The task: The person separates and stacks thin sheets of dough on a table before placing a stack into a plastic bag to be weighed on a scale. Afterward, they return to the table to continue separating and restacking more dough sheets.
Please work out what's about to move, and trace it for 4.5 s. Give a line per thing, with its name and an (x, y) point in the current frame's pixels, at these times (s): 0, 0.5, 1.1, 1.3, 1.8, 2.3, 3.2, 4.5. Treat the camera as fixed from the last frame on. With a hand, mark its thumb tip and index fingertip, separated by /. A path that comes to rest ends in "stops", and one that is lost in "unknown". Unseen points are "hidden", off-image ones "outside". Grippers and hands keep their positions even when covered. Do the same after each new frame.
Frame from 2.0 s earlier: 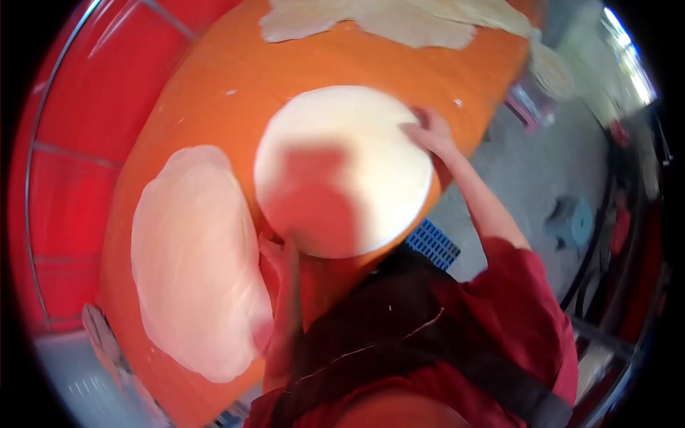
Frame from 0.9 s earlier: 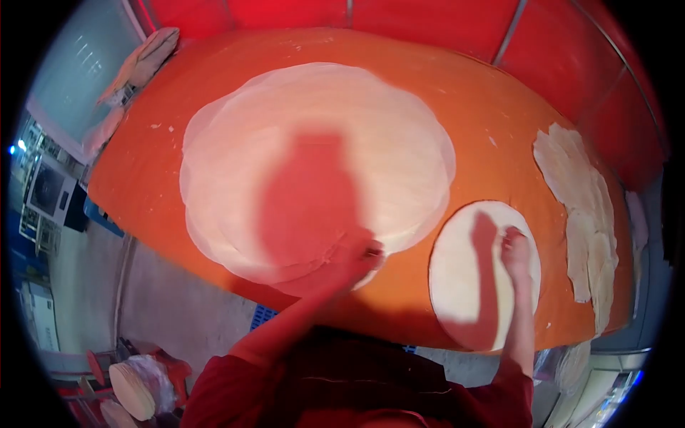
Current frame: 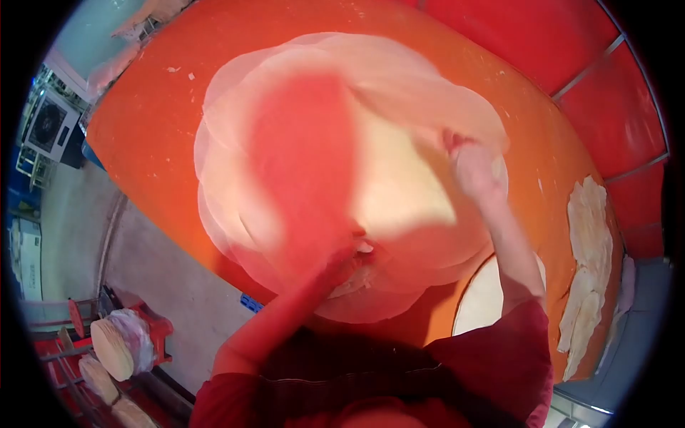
stack of round dough sheets: (428, 118) (432, 200) (423, 153) (411, 130) (300, 186) (305, 137) (284, 92) (407, 83)
left hand: (364, 246)/(367, 233) (258, 233)/(239, 223) (250, 216)/(254, 210) (250, 216)/(253, 209) (244, 221)/(252, 205) (242, 180)/(240, 166) (236, 98)/(246, 99) (336, 143)/(346, 135)
right hand: (455, 150)/(452, 146) (404, 247)/(408, 227) (442, 198)/(435, 181) (435, 166)/(428, 143) (279, 249)/(272, 220) (359, 129)/(360, 127) (260, 131)/(270, 108) (431, 98)/(431, 98)

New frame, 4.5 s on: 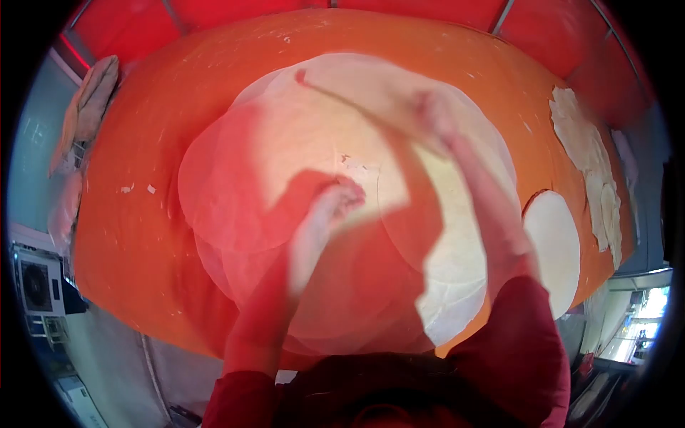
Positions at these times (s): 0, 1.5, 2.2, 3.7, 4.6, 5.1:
stack of round dough sheets: (385, 98) (470, 98) (481, 87) (383, 253) (389, 256) (412, 249)
left hand: (354, 198)/(356, 184) (407, 202)/(402, 188) (398, 183)/(396, 174) (312, 275)/(316, 260) (291, 248)/(294, 231) (340, 285)/(345, 268)
right hand: (417, 104)/(416, 104) (478, 146)/(471, 135) (536, 89)/(525, 84) (387, 311)/(379, 301) (469, 260)/(463, 261) (498, 230)/(484, 224)

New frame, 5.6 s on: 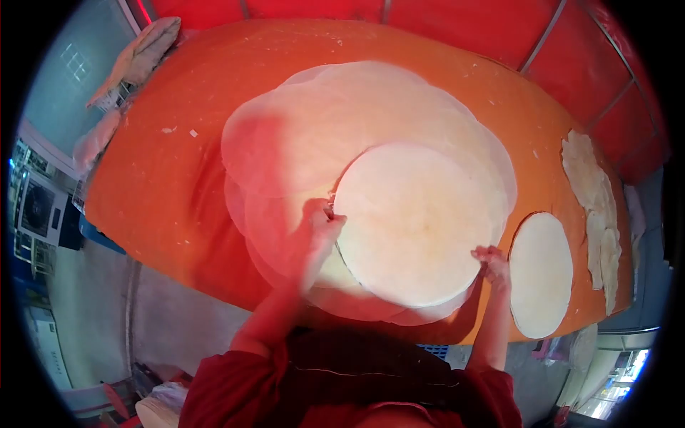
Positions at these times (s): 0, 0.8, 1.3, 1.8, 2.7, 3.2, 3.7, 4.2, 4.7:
stack of round dough sheets: (412, 225) (420, 237) (423, 236) (426, 243) (547, 283) (542, 278) (542, 276) (541, 270) (541, 270)
left hand: (345, 219)/(340, 211) (361, 229)/(356, 221) (363, 230)/(360, 227) (365, 233)/(370, 224) (519, 268)/(518, 256) (514, 281)/(507, 281) (510, 265)/(505, 246) (501, 260)/(495, 238) (296, 209)/(290, 191)
right hand: (477, 250)/(478, 245) (484, 271)/(493, 261) (487, 251)/(493, 245) (483, 273)/(483, 262) (571, 286)/(574, 281) (566, 288)/(567, 281) (573, 285)/(574, 281) (573, 278)/(576, 273) (432, 197)/(424, 183)

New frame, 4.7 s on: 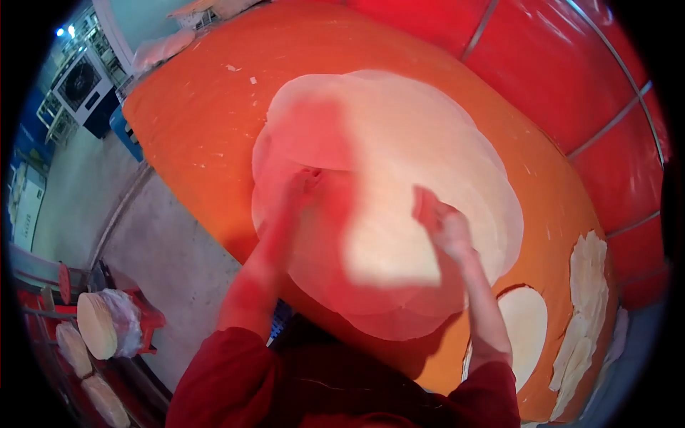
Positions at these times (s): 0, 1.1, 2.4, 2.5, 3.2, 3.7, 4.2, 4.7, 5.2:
stack of round dough sheets: hidden (331, 192) (405, 136) (405, 140) (349, 213) (414, 167) (437, 95) (410, 125) (423, 85)
left hand: (312, 181)/(314, 163) (260, 211)/(266, 202) (311, 143)/(311, 142) (301, 143)/(303, 151) (270, 196)/(311, 213) (287, 189)/(311, 201) (354, 147)/(356, 147) (365, 146)/(373, 136) (363, 134)/(363, 128)
right hand: (436, 224)/(434, 208) (318, 246)/(318, 225) (414, 184)/(414, 186) (411, 191)/(413, 198) (321, 276)/(327, 256) (500, 170)/(482, 166) (435, 124)/(432, 116) (397, 148)/(403, 138) (422, 118)/(420, 108)

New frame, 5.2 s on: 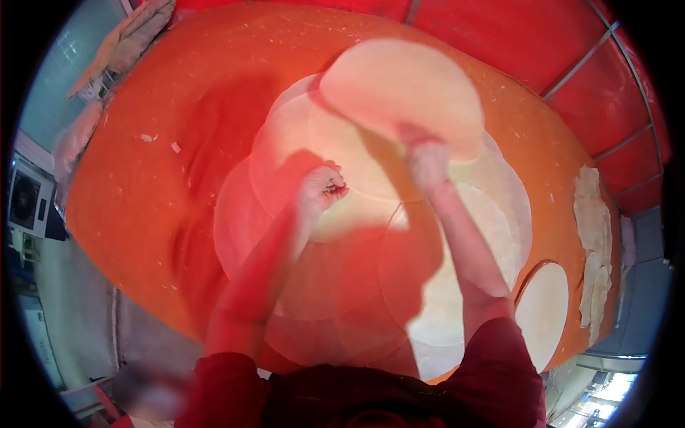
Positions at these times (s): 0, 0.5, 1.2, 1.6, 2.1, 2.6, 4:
stack of round dough sheets: (402, 96) (383, 131) (423, 175) (492, 226) (468, 284) (530, 235) (576, 218)
left hand: (338, 181)/(336, 172) (331, 164)/(333, 156) (342, 264)/(346, 255) (382, 289)/(392, 272) (400, 333)/(422, 306) (416, 314)/(428, 301) (457, 258)/(452, 248)
right hand: (413, 144)/(407, 131) (369, 187)/(370, 166) (448, 237)/(436, 222) (511, 261)/(508, 234) (437, 336)/(451, 315) (559, 253)/(559, 251) (606, 235)/(602, 228)

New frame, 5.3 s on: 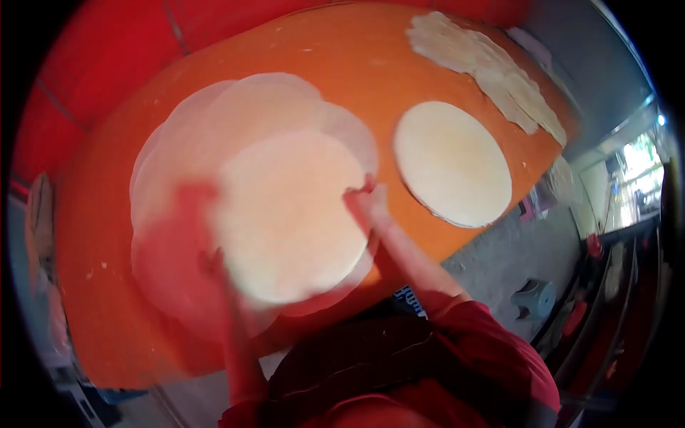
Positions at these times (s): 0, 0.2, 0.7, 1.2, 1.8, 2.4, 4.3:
stack of round dough sheets: (291, 216) (328, 194) (457, 170) (458, 167) (437, 158) stops
left hand: (196, 260)/(197, 253) (231, 220)/(230, 208) (420, 182)/(415, 175) (415, 182)/(406, 176) (325, 212)/(317, 206) (197, 319)/(193, 316) (182, 332)/(192, 311)
right hand: (351, 190)/(350, 180) (392, 174)/(393, 167) (498, 161)/(498, 157) (503, 162)/(505, 154) (474, 124)/(470, 121) (202, 213)/(192, 211) (185, 55)/(181, 58)

